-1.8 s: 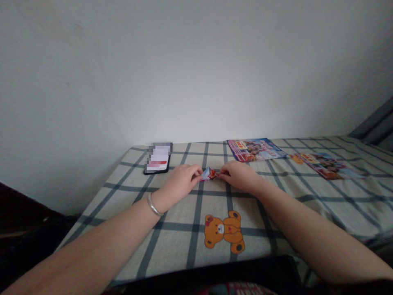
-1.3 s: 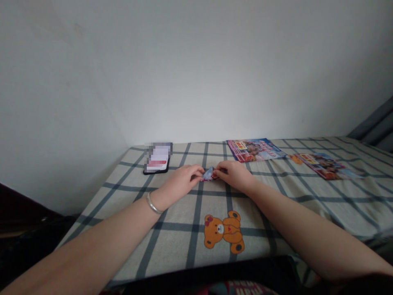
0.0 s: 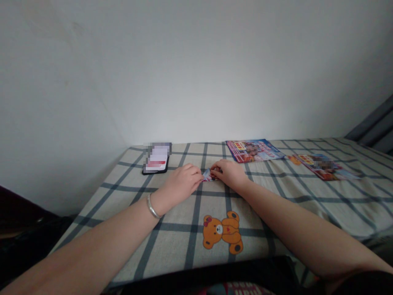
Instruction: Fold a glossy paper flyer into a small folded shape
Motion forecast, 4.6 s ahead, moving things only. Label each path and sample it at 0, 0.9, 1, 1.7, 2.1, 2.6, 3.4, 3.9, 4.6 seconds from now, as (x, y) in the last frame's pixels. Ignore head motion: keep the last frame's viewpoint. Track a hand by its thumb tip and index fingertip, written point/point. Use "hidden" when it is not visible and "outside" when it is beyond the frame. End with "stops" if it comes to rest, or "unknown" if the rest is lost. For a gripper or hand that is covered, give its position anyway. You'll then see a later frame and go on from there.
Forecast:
right hand: (211, 172)/(212, 171) (215, 180)/(211, 180) (215, 180)/(211, 181) (215, 180)/(211, 182) (215, 180)/(211, 182) (214, 180)/(212, 181) (218, 178)/(216, 180) (219, 178)/(218, 181) (223, 176)/(223, 179)

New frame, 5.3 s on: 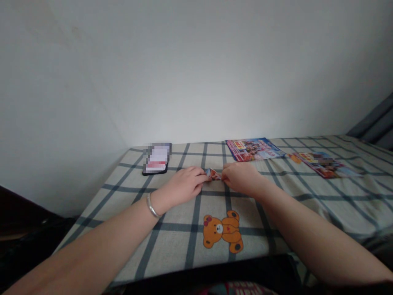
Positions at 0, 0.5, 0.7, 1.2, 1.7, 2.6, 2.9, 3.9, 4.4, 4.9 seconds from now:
small folded glossy flyer: (211, 175) (212, 174) (212, 175) (211, 174) (207, 174) (202, 170) (202, 169) (209, 173) (211, 177) (211, 178)
left hand: (201, 184)/(209, 181) (201, 184)/(209, 182) (201, 184)/(210, 181) (201, 184)/(210, 181) (200, 178)/(204, 174) (200, 169)/(201, 158) (202, 172)/(204, 162) (203, 174)/(209, 161) (205, 179)/(214, 176) (203, 183)/(212, 183)
right hand: (225, 176)/(226, 179) (227, 176)/(226, 179) (229, 176)/(225, 179) (221, 176)/(223, 176) (213, 179)/(211, 175) (209, 176)/(205, 174) (208, 177)/(203, 171) (214, 171)/(211, 170) (220, 174)/(216, 175) (212, 181)/(213, 174)

